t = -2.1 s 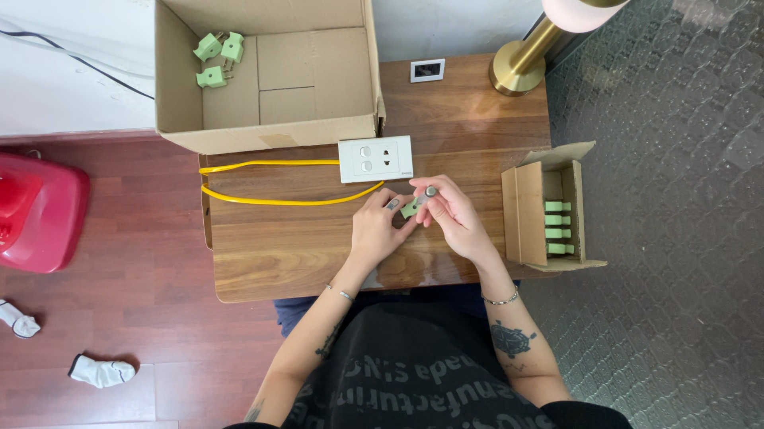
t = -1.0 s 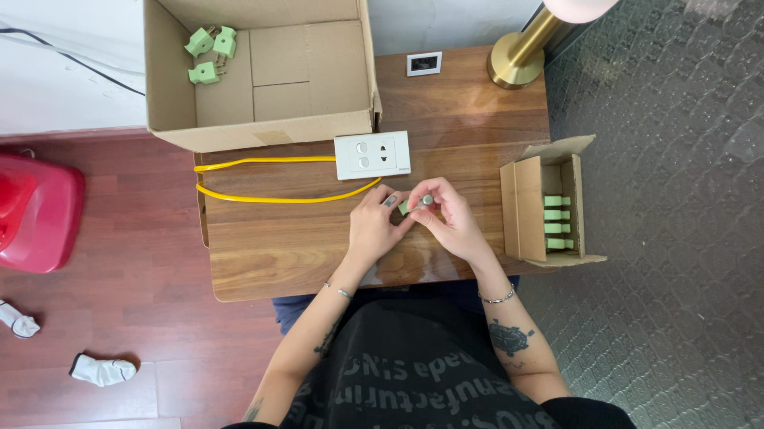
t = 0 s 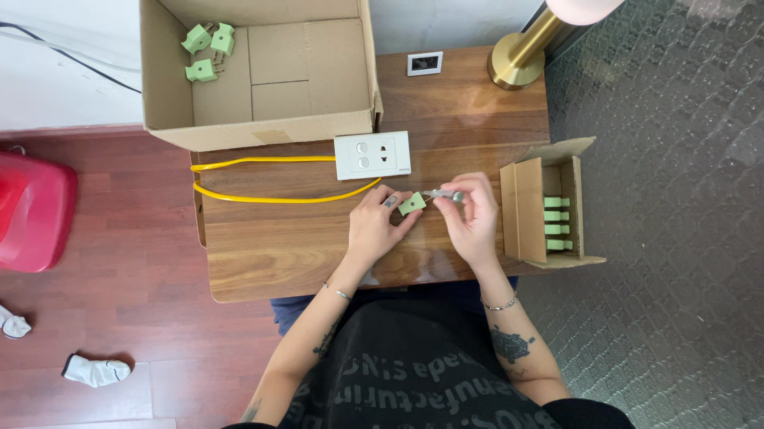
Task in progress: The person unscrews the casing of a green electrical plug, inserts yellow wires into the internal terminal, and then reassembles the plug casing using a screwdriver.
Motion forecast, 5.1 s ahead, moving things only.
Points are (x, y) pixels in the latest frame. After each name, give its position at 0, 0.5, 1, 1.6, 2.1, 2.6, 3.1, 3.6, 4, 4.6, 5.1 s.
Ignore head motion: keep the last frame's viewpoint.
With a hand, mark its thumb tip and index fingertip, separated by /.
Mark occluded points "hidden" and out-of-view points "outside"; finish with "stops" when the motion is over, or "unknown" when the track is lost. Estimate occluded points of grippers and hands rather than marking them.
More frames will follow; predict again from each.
clear-handled tester screwdriver: (444, 194) (461, 169) stops
green plug cover: (412, 204) (413, 204) (413, 203) (412, 201) (413, 201) (412, 212) (411, 213) (411, 213) (411, 213) (413, 211) (426, 186)
metal plug pin: hidden (424, 192) (425, 192) (426, 194) (426, 194) hidden hidden hidden hidden hidden (426, 209)
metal plug pin: hidden (428, 199) (428, 199) (428, 201) (428, 201) hidden hidden hidden hidden hidden (426, 218)
left hand: (415, 211)/(410, 197) (417, 211)/(410, 197) (417, 211)/(411, 197) (409, 215)/(405, 190) (410, 215)/(405, 197) (408, 225)/(405, 207) stops
right hand: (436, 194)/(443, 188) (460, 179)/(464, 181) (455, 185)/(453, 185) (441, 193)/(437, 189) (440, 194)/(437, 190) (431, 206)/(428, 197) (416, 222)/(415, 202) (417, 223)/(416, 204) (418, 223)/(417, 204) (420, 223)/(419, 203) (430, 197)/(432, 178)

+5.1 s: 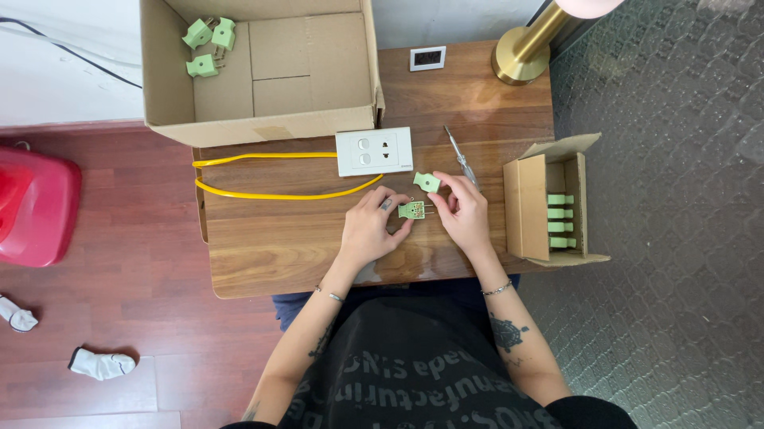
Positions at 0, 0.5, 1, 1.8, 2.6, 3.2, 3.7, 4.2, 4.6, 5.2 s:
right hand: (432, 193)/(434, 174) (433, 193)/(423, 186) (432, 193)/(423, 189) (433, 192)/(427, 184) (432, 204)/(431, 202) (432, 203)/(432, 205) (440, 198)/(438, 200) (439, 197)/(438, 197) (428, 213)/(429, 212) (430, 213)/(431, 213)

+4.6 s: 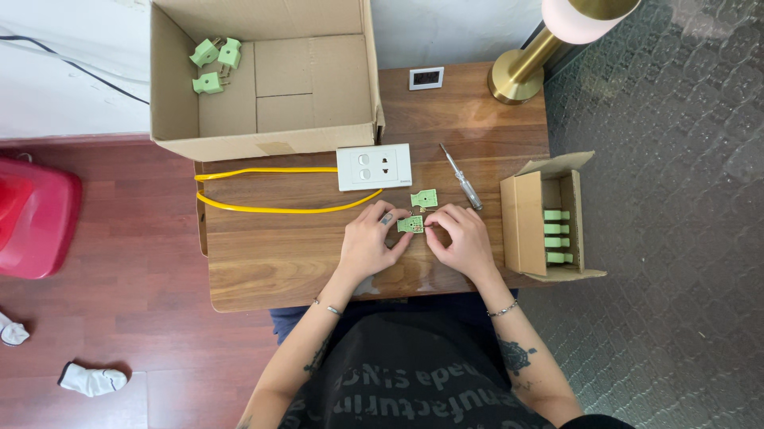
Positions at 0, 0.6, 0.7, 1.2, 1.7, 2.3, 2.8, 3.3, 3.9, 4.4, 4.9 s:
left hand: (408, 236)/(407, 219) (409, 237)/(407, 221) (409, 239)/(407, 222) (409, 240)/(408, 223) (407, 237)/(406, 222) (366, 209)/(370, 201) (389, 235)/(388, 236) (388, 234)/(390, 234) (391, 231)/(389, 236) (392, 230)/(391, 233) (391, 228)/(393, 230)
right hand: (426, 228)/(428, 227) (428, 228)/(430, 228) (430, 225)/(430, 225) (433, 219)/(432, 219) (423, 230)/(424, 222) (415, 238)/(417, 223) stops

